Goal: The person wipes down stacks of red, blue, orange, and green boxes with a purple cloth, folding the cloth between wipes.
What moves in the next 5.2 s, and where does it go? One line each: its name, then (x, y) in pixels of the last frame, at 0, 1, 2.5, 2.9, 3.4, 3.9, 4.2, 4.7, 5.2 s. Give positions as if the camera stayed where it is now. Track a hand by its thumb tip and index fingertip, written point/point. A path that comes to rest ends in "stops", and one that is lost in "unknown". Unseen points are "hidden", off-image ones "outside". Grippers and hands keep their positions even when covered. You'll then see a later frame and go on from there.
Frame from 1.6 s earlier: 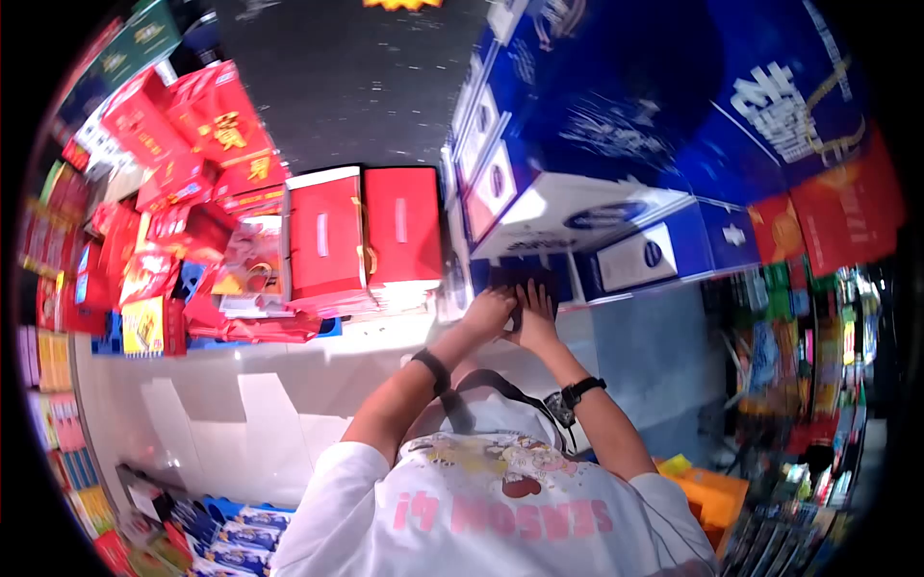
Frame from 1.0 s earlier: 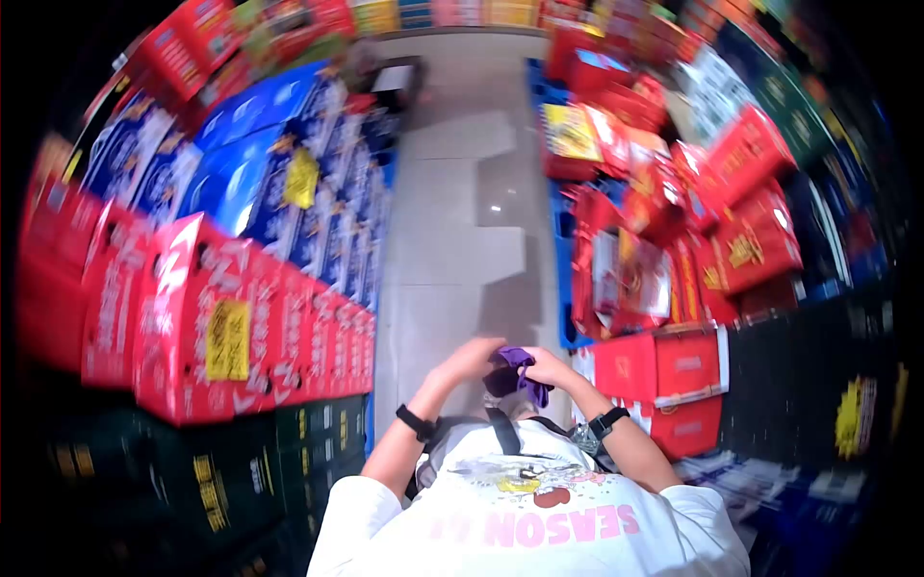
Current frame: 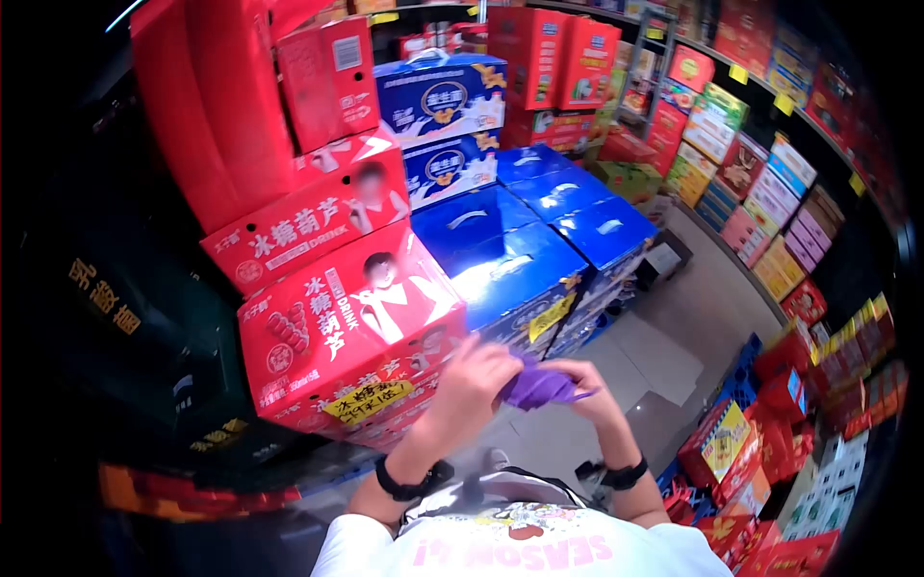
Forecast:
purple cloth: (537, 385) (301, 355) (384, 270) (412, 294) (380, 266) (373, 319) (302, 365) (402, 302) (294, 356)
left hand: (504, 380)/(517, 364) (306, 410)/(284, 363) (379, 313)/(383, 271) (412, 348)/(412, 298) (379, 306)/(374, 271) (365, 363)/(353, 333) (293, 414)/(282, 376) (402, 350)/(393, 299) (294, 404)/(281, 375)
right hand: (543, 385)/(532, 367) (325, 407)/(292, 356) (427, 294)/(387, 263) (461, 313)/(420, 281) (414, 273)/(374, 258) (399, 343)/(366, 311) (324, 398)/(292, 366) (442, 328)/(401, 290) (323, 390)/(286, 355)

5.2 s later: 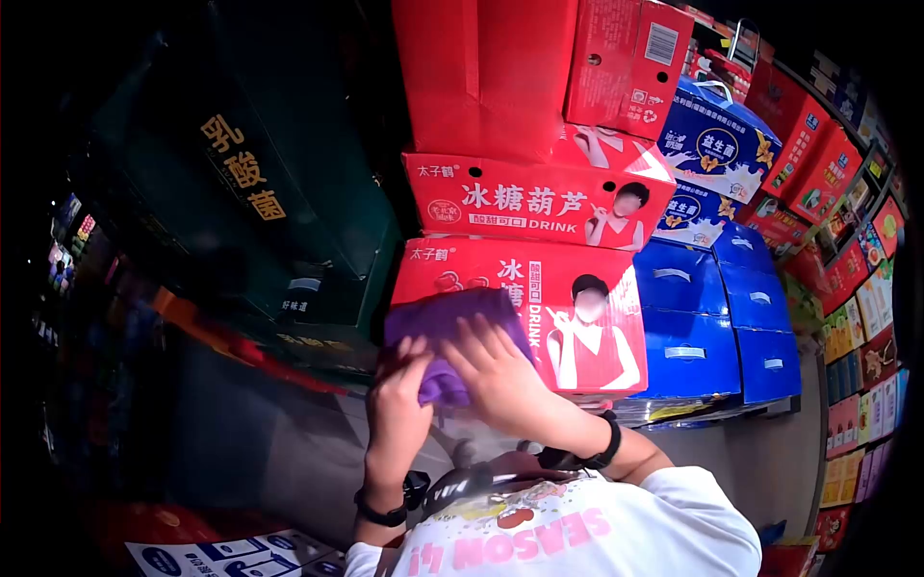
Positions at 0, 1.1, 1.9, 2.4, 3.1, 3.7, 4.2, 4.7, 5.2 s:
purple cloth: (455, 339) (515, 312) (585, 320) (469, 275) (598, 286) (490, 297) (550, 315) (711, 348) (701, 344)
left hand: (425, 382)/(430, 349) (480, 351)/(499, 310) (548, 364)/(578, 315) (432, 318)/(453, 282) (578, 323)/(588, 286) (452, 343)/(472, 307) (508, 372)/(542, 328) (698, 368)/(705, 350) (674, 358)/(689, 342)
right hand: (464, 388)/(448, 335) (511, 362)/(516, 303) (605, 374)/(590, 312) (489, 314)/(468, 275) (637, 306)/(606, 280) (507, 352)/(492, 307) (577, 341)/(550, 314) (728, 359)/(717, 346) (719, 365)/(708, 344)

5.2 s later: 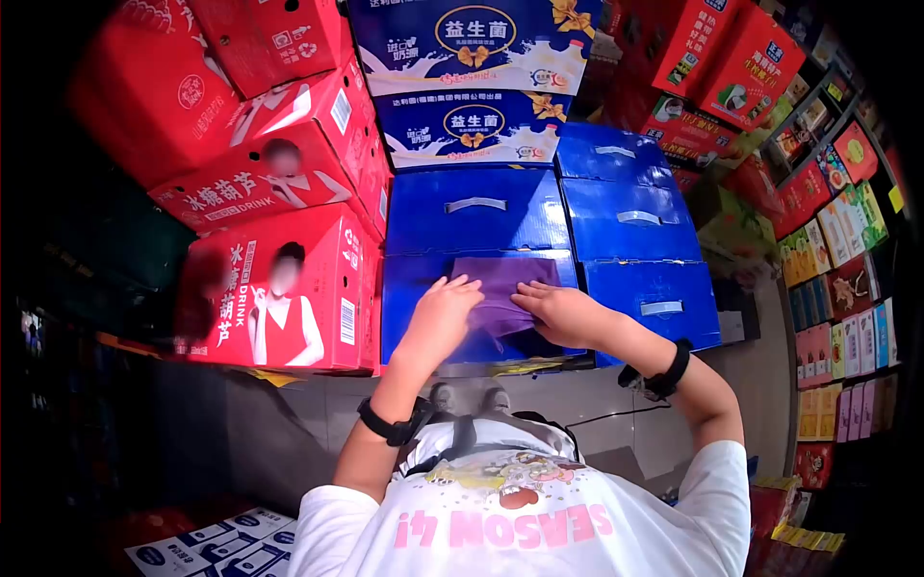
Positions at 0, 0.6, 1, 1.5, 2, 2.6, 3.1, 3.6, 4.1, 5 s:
purple cloth: (502, 293) (431, 334) (542, 342) (542, 270) (443, 296) (517, 304) (450, 311) (493, 307) (494, 310) (495, 317)
left hand: (457, 315)/(480, 292) (398, 378)/(416, 344) (496, 366)/(525, 339) (521, 277)/(528, 260) (428, 318)/(428, 292) (495, 325)/(501, 295) (426, 333)/(431, 305) (459, 340)/(488, 307) (441, 325)/(457, 295) (456, 363)/(460, 349)
right hand: (539, 319)/(517, 292) (457, 360)/(436, 334) (568, 376)/(550, 343) (566, 294)/(544, 264) (473, 313)/(448, 284) (551, 337)/(535, 300) (486, 343)/(457, 305) (530, 337)/(505, 304) (536, 346)/(528, 332) (545, 358)/(534, 349)

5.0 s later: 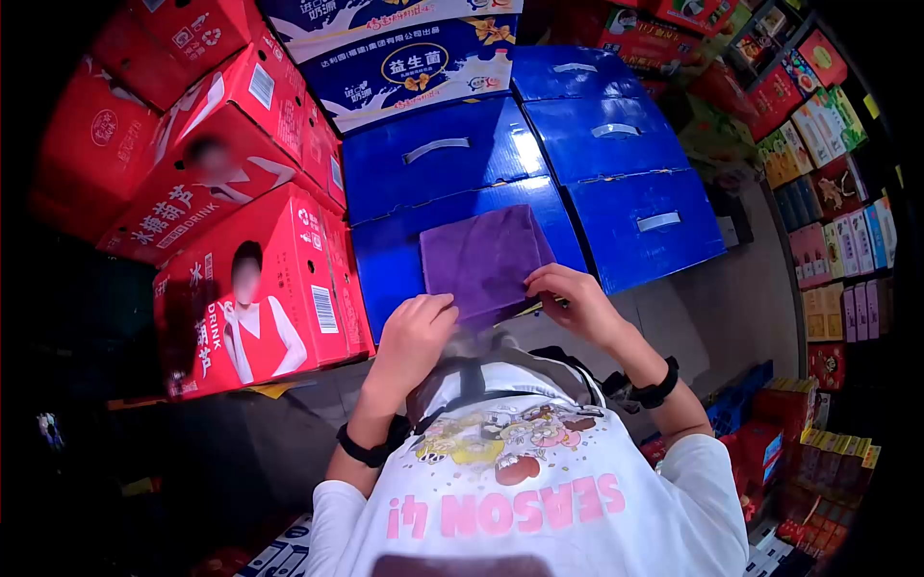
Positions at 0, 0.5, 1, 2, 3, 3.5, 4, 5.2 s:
purple cloth: (484, 264) (498, 270) (491, 154) (491, 242) (480, 259) (470, 238) (462, 229) (464, 242)
left hand: (453, 324)/(453, 308) (419, 231)/(411, 222) (384, 28)/(371, 43) (465, 336)/(467, 327) (384, 149)/(381, 140) (388, 148)/(387, 145) (410, 229)/(411, 223) (420, 305)/(413, 303)
right hand: (548, 297)/(534, 290) (591, 208)/(585, 192) (591, 7)/outside (571, 319)/(561, 313) (546, 117)/(540, 110) (523, 121)/(514, 109) (522, 216)/(513, 209) (537, 272)/(530, 261)

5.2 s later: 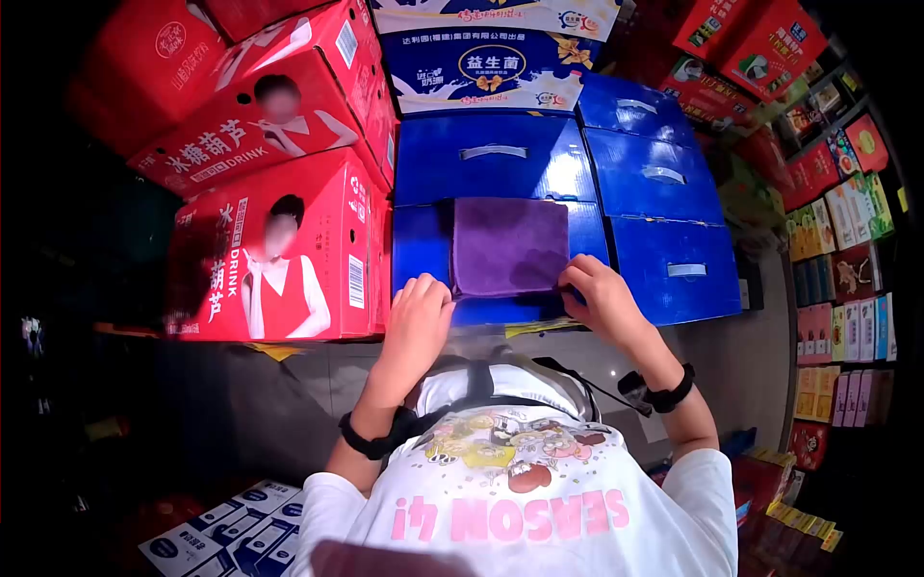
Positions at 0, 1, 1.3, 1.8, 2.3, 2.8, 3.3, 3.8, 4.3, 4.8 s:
purple cloth: (508, 248) (525, 240) (533, 239) (532, 236) (508, 242) (512, 244) (538, 255) (441, 257) (573, 274) (570, 226)
left hand: (450, 300)/(444, 296) (502, 268)/(470, 204) (518, 215)/(501, 161) (499, 198)/(489, 155) (458, 275)/(469, 264) (502, 294)/(493, 284) (540, 288)/(538, 237) (442, 306)/(432, 261) (572, 311)/(577, 258) (572, 251)/(567, 208)
right hand: (570, 293)/(566, 281) (562, 173)/(561, 170) (554, 171)/(552, 169) (550, 170)/(550, 169) (562, 276)/(561, 265) (553, 291)/(564, 277) (536, 297)/(549, 245) (447, 299)/(445, 260) (585, 302)/(586, 266) (580, 246)/(580, 210)

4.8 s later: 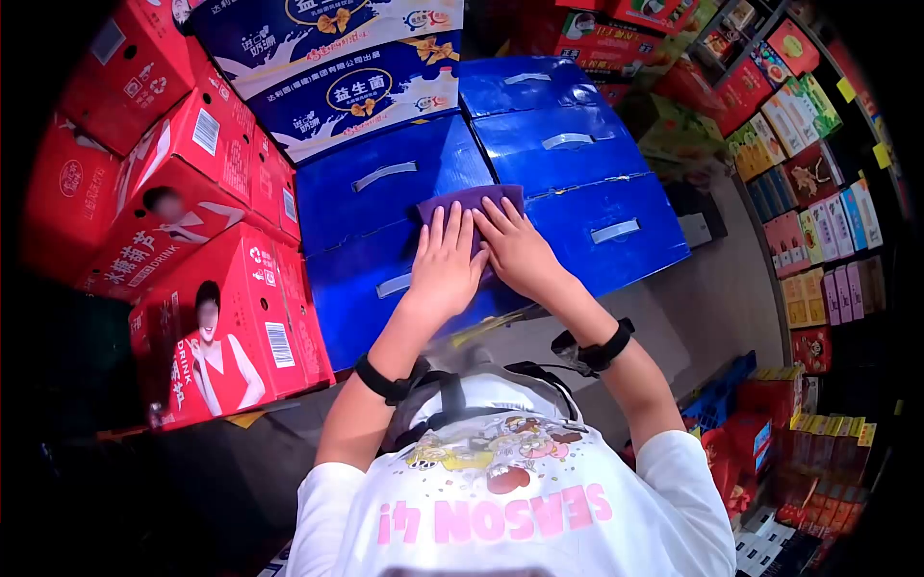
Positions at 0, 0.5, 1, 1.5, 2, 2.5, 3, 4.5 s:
purple cloth: (472, 226) (527, 259) (541, 220) (566, 209) (659, 214) (583, 222) (625, 196) (665, 226)
left hand: (481, 251)/(465, 209) (544, 311)/(526, 250) (560, 255)/(539, 208) (586, 243)/(566, 203) (674, 254)/(655, 204) (600, 241)/(582, 214) (640, 228)/(622, 185) (659, 245)/(659, 220)
right hand: (489, 243)/(478, 207) (551, 299)/(539, 256) (561, 243)/(548, 208) (582, 230)/(572, 209) (678, 221)/(661, 199) (598, 232)/(589, 219) (642, 210)/(630, 184) (687, 256)/(677, 226)

